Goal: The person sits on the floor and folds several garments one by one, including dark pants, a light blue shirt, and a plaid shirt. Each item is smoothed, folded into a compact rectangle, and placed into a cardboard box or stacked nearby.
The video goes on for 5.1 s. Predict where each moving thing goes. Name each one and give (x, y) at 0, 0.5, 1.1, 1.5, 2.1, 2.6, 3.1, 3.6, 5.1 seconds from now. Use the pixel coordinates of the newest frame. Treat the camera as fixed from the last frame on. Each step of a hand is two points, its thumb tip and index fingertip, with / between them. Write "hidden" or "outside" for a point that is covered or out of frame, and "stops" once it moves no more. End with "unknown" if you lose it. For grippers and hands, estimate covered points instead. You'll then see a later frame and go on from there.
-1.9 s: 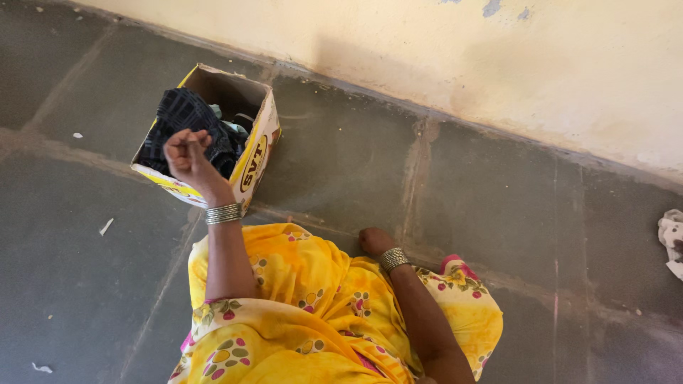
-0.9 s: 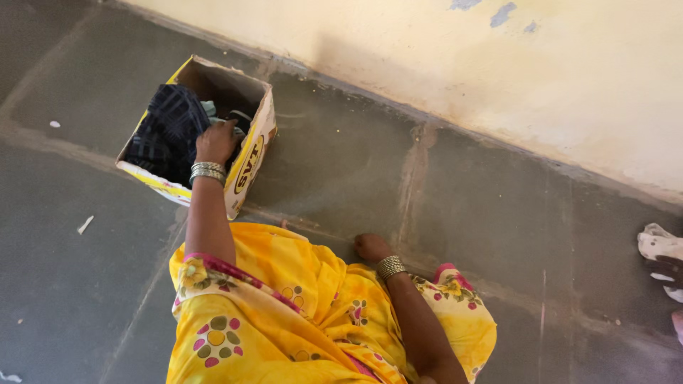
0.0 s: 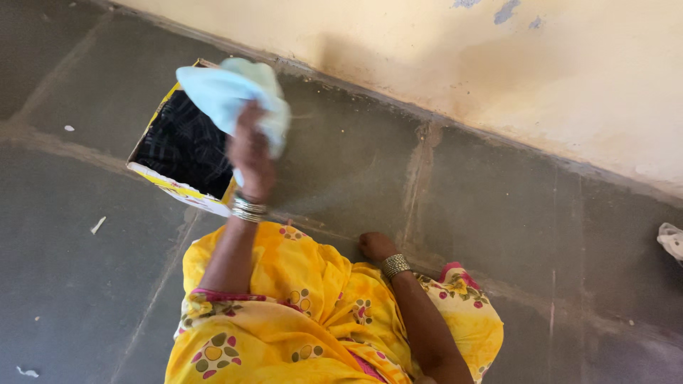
light blue polo shirt: (241, 101) (395, 218) (397, 219) (375, 216) (393, 216) (392, 214) (378, 212) (376, 212) (375, 187)
left hand: (257, 140)/(263, 117) (359, 241)/(360, 238) (348, 239)/(353, 225) (337, 224)/(339, 217) (332, 214)/(331, 213) (334, 221)/(337, 214) (333, 225)/(331, 220) (350, 223)/(350, 220) (347, 223)/(342, 218)
right hand: (360, 245)/(363, 245) (355, 247)/(355, 244) (379, 229)/(390, 215) (361, 237)/(360, 224) (445, 209)/(457, 209) (381, 217)/(389, 207) (355, 246)/(350, 247) (375, 224)/(376, 217) (381, 224)/(384, 220)

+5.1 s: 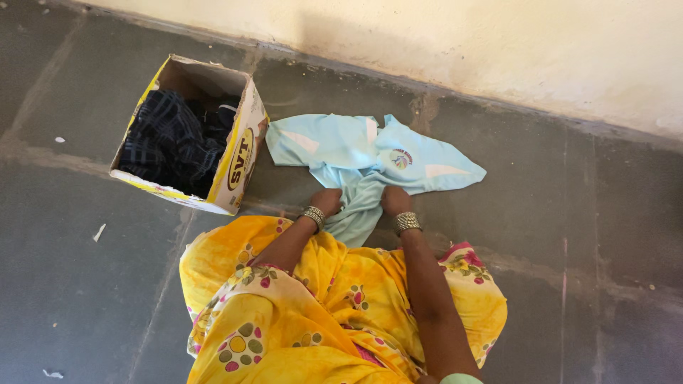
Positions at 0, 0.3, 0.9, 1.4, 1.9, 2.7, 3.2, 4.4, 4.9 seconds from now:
light blue polo shirt: (368, 162) (366, 170) (367, 171) (364, 196) (360, 203) (360, 220) (363, 175) (370, 189) (372, 193)
left hand: (344, 202)/(339, 197) (298, 179)/(298, 180) (339, 213)/(342, 203) (343, 258)/(336, 250) (339, 193)/(337, 184) (325, 208)/(328, 194) (331, 186)/(323, 157) (288, 170)/(285, 163) (291, 175)/(285, 170)
right hand: (379, 200)/(381, 195) (421, 195)/(423, 194) (385, 200)/(379, 198) (371, 257)/(375, 253) (378, 198)/(379, 197) (393, 209)/(396, 204) (384, 194)/(395, 172) (391, 191)/(389, 192) (466, 188)/(487, 195)

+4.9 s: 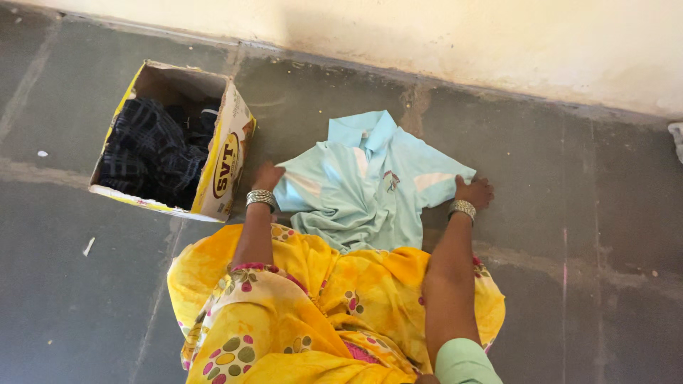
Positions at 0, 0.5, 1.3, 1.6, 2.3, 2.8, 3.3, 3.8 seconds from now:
light blue polo shirt: (367, 186) (368, 181) (361, 170) (363, 169) (357, 201) (359, 208) (371, 208) (404, 205)
left hand: (283, 174)/(278, 168) (299, 148)/(297, 146) (355, 167)/(362, 157) (348, 163)/(358, 159) (327, 178)/(328, 177) (320, 167)/(307, 170) (330, 204)/(340, 182) (362, 212)/(357, 182)
right hand: (462, 174)/(485, 180) (447, 143)/(454, 135) (361, 183)/(357, 174) (351, 191)/(357, 178) (360, 254)/(361, 248) (382, 271)/(384, 260) (416, 209)/(416, 199) (460, 179)/(457, 173)

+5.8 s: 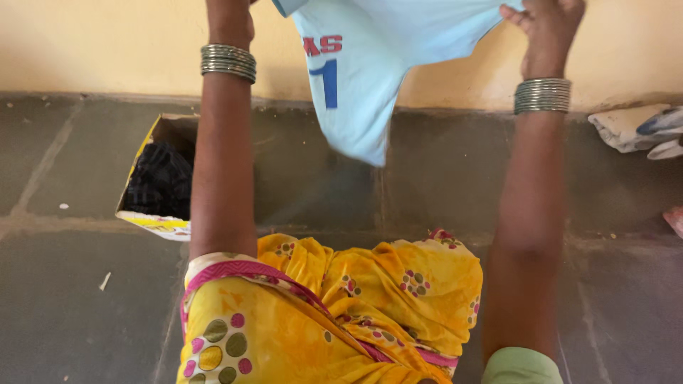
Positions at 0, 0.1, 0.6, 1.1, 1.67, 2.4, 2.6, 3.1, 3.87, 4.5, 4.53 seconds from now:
light blue polo shirt: (368, 59) (366, 59) (338, 191) (332, 187) (335, 175) (340, 174) (339, 178) (334, 178) (330, 189) (334, 183) (334, 183)
right hand: outside (534, 8)/(535, 18) (409, 225)/(406, 224) (348, 174)/(344, 168) (359, 212)/(353, 202) (350, 223)/(354, 213) (356, 220)/(352, 213) (336, 234)/(331, 217) (335, 182)/(336, 173) (343, 170)/(341, 159) (340, 170)/(338, 160)

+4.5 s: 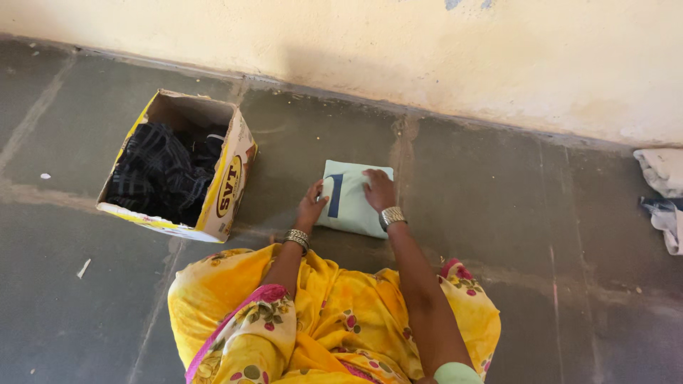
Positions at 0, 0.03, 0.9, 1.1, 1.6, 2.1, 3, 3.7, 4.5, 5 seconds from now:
light blue polo shirt: (353, 198) (354, 197) (350, 196) (352, 189) (350, 204) (346, 215) (346, 227) (350, 243) (351, 230) (356, 210)
left hand: (331, 194)/(322, 176) (332, 195)/(325, 176) (334, 188)/(334, 172) (333, 187)/(312, 161) (333, 205)/(316, 204) (330, 211)/(331, 175) (337, 216)/(339, 208) (334, 228)/(336, 222) (343, 227)/(335, 220) (356, 224)/(349, 203)
right hand: (365, 184)/(365, 172) (362, 184)/(361, 172) (377, 201)/(382, 188) (382, 189)/(394, 176) (365, 213)/(366, 204) (370, 209)/(372, 190) (366, 216)/(364, 210) (359, 225)/(357, 214) (339, 224)/(348, 210) (358, 209)/(358, 194)

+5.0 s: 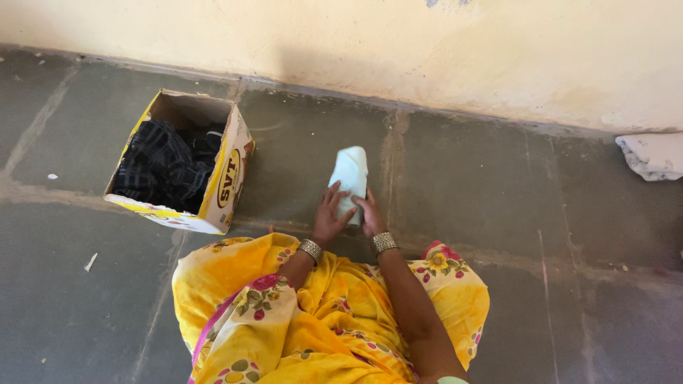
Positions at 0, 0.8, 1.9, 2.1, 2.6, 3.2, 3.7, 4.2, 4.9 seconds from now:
light blue polo shirt: (349, 183) (350, 193) (349, 190) (347, 190) (342, 180) (325, 112) stops
dark plaid shirt: (160, 164) (160, 164) (160, 164) (160, 164) (160, 164) (160, 164) (160, 164) (160, 164) (179, 146)
left hand: (354, 213)/(347, 192) (341, 208)/(333, 199) (332, 212)/(330, 206) (322, 190)/(318, 182) (254, 162)/(258, 169) (233, 227)/(232, 225) (240, 368)/(273, 346) (237, 189)/(240, 183) (173, 139)/(164, 126)
right hand: (355, 199)/(356, 186) (357, 216)/(367, 206) (349, 223)/(349, 211) (341, 233)/(345, 226) (337, 220)/(338, 201) (318, 191)/(324, 167) (336, 242)/(335, 212) (338, 243)/(340, 215) (337, 246)/(341, 214)

